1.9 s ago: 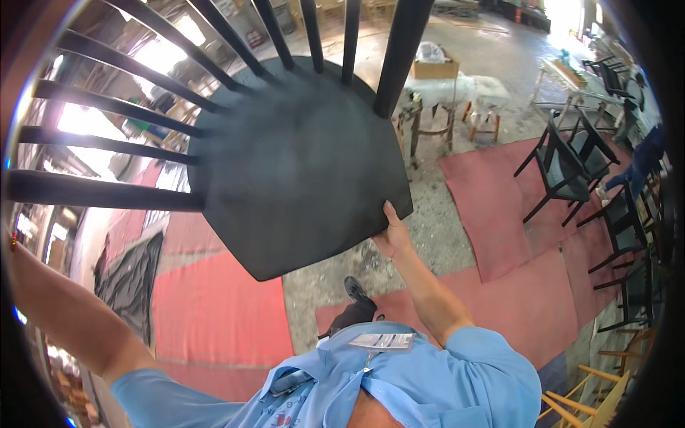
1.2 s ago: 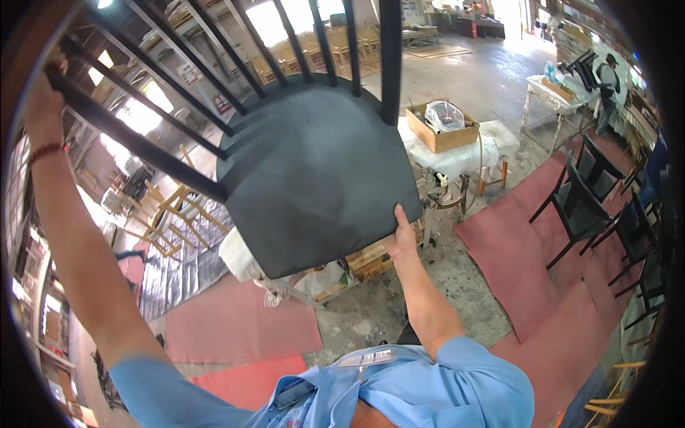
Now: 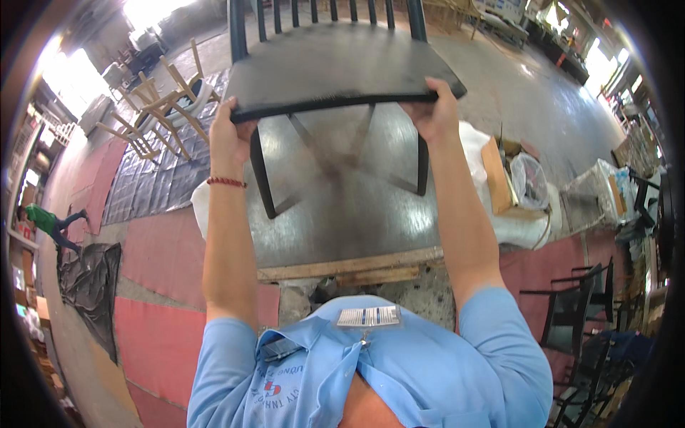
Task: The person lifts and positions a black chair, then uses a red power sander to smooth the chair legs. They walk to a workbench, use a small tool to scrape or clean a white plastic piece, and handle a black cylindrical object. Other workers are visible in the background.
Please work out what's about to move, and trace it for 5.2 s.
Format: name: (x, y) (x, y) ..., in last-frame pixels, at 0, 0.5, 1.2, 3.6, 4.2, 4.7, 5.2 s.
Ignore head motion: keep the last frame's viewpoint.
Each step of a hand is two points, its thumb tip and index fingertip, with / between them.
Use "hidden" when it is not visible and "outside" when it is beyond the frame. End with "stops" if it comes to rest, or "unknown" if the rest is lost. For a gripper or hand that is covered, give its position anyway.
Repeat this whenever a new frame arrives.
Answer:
black spindle-back chair: (342, 70) (336, 67) (330, 76) (499, 309) (586, 263) (589, 201) (569, 203)
left hand: (231, 97)/(238, 95) (228, 101)/(245, 108) (212, 109)/(228, 118) (344, 60)/(353, 75) unknown
right hand: (426, 75)/(414, 72) (454, 86)/(442, 96) (439, 144)/(428, 158) unknown

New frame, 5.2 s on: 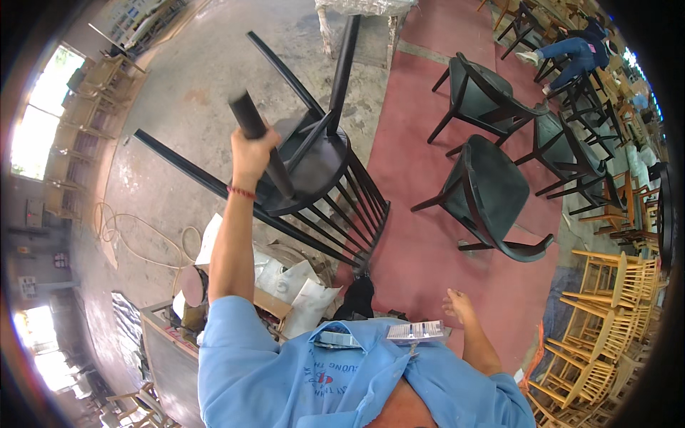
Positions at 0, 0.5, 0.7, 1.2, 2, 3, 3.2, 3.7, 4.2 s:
black spindle-back chair: (305, 166) (304, 167) (305, 168) (308, 169) (305, 179) (300, 189) (300, 189) (300, 189) (303, 173)
left hand: (278, 135)/(272, 132) (327, 221)/(317, 216) (325, 239)/(315, 231) (321, 245)/(308, 236) (329, 244)/(309, 238) (366, 346)/(361, 343) (361, 354)/(360, 350) (355, 338)/(347, 327) (323, 224)/(302, 225)
right hand: (448, 290)/(448, 292) (434, 249)/(432, 251) (431, 228)/(429, 228) (399, 125)/(397, 112) (391, 109)/(395, 108) (382, 220)/(383, 218) (396, 231)/(397, 229) (391, 189)/(392, 182) (367, 137)/(366, 124)

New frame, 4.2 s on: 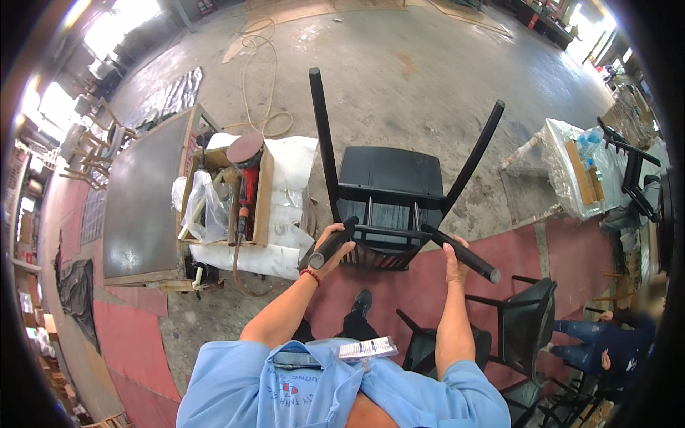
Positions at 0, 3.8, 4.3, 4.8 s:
black spindle-back chair: (389, 203) (43, 261) (46, 256) (49, 251)
right hand: (445, 245)/(456, 238) (24, 250)/(24, 249) unknown

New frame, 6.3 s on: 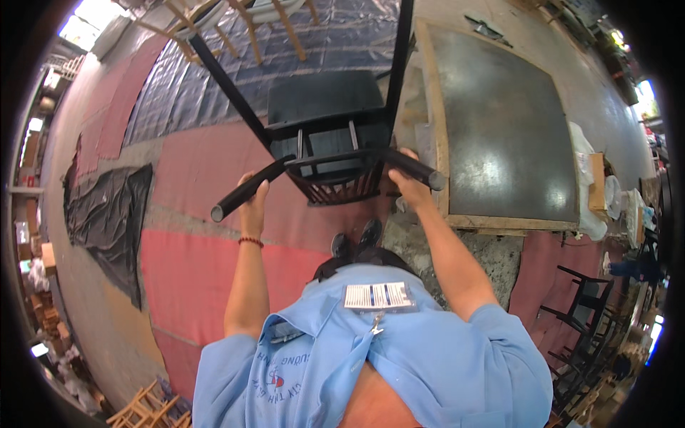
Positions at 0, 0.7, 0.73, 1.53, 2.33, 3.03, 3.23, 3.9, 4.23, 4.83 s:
black spindle-back chair: (329, 128) (341, 136) (341, 136) (341, 136) (341, 136) (341, 136) (341, 136) (341, 136) (341, 136) (327, 130)
red power sander: hidden hidden hidden (616, 179) (616, 183) (632, 268) (625, 288) (580, 295) (586, 236) (513, 220)
left hand: (265, 186)/(257, 178) (441, 260)/(436, 253) (454, 264)/(449, 257) (561, 245)/(555, 241) (514, 314)/(507, 315) (594, 297)/(592, 282) (591, 305)/(587, 295) (528, 306)/(525, 300) (451, 243)/(438, 238) (431, 172)/(426, 161)
right hand: (391, 177)/(396, 161) (469, 304)/(467, 301) (473, 310)/(472, 307) (581, 272)/(578, 272) (604, 189)/(601, 190) (611, 261)/(612, 255) (603, 281)/(603, 259) (562, 288)/(550, 266) (561, 222)/(556, 193) (502, 223)/(499, 176)

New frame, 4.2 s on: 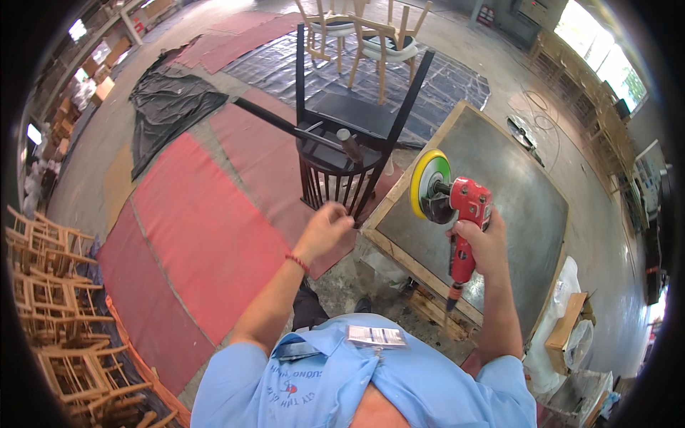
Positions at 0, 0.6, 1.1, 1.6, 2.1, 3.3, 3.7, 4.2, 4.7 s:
black spindle-back chair: (342, 137) (336, 128) (338, 121) (334, 118) (332, 113) (297, 98) (280, 88) (277, 85) (269, 80)
red power sander: (460, 209) (327, 88) (350, 98) (340, 92) (336, 90) (202, 72) (209, 70) stops
left hand: (352, 221)/(346, 214) (370, 164)/(369, 153) (371, 170)/(370, 156) (373, 168)/(373, 156) (373, 169)/(374, 158) (278, 126)/(279, 117) stops
right hand: (454, 225)/(460, 200) (364, 157)/(390, 142) (383, 171)/(417, 160) (373, 160)/(411, 151) (371, 154)/(407, 149) (231, 114)/(261, 100) (236, 108)/(265, 96) stops

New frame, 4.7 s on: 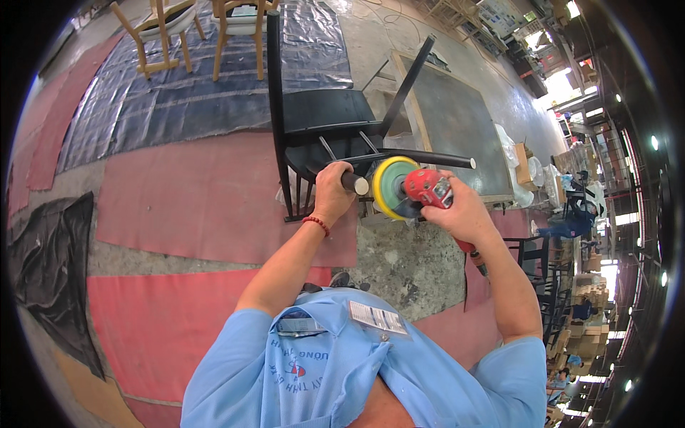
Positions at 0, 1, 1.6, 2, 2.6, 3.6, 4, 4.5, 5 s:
black spindle-back chair: (329, 131) (333, 99) (294, 72) (296, 65) (294, 61) (344, 16) (349, 17) stops
red power sander: (423, 189) (423, 29) (305, 8) (315, 7) (310, 15) (453, 47) (464, 57) (459, 50) (456, 52)
left hand: (358, 182)/(349, 172) (268, 83)/(255, 73) (297, 54)/(293, 45) (293, 51)/(291, 50) (289, 46)/(289, 45) (278, 36)/(273, 41) stops
right hand: (427, 210)/(434, 173) (427, 44)/(429, 22) (303, 7)/(317, 3) (314, 8)/(326, 4) (311, 13)/(325, 11) (449, 42)/(454, 48) (460, 51)/(466, 58) (455, 48)/(461, 53) (454, 49)/(460, 56)

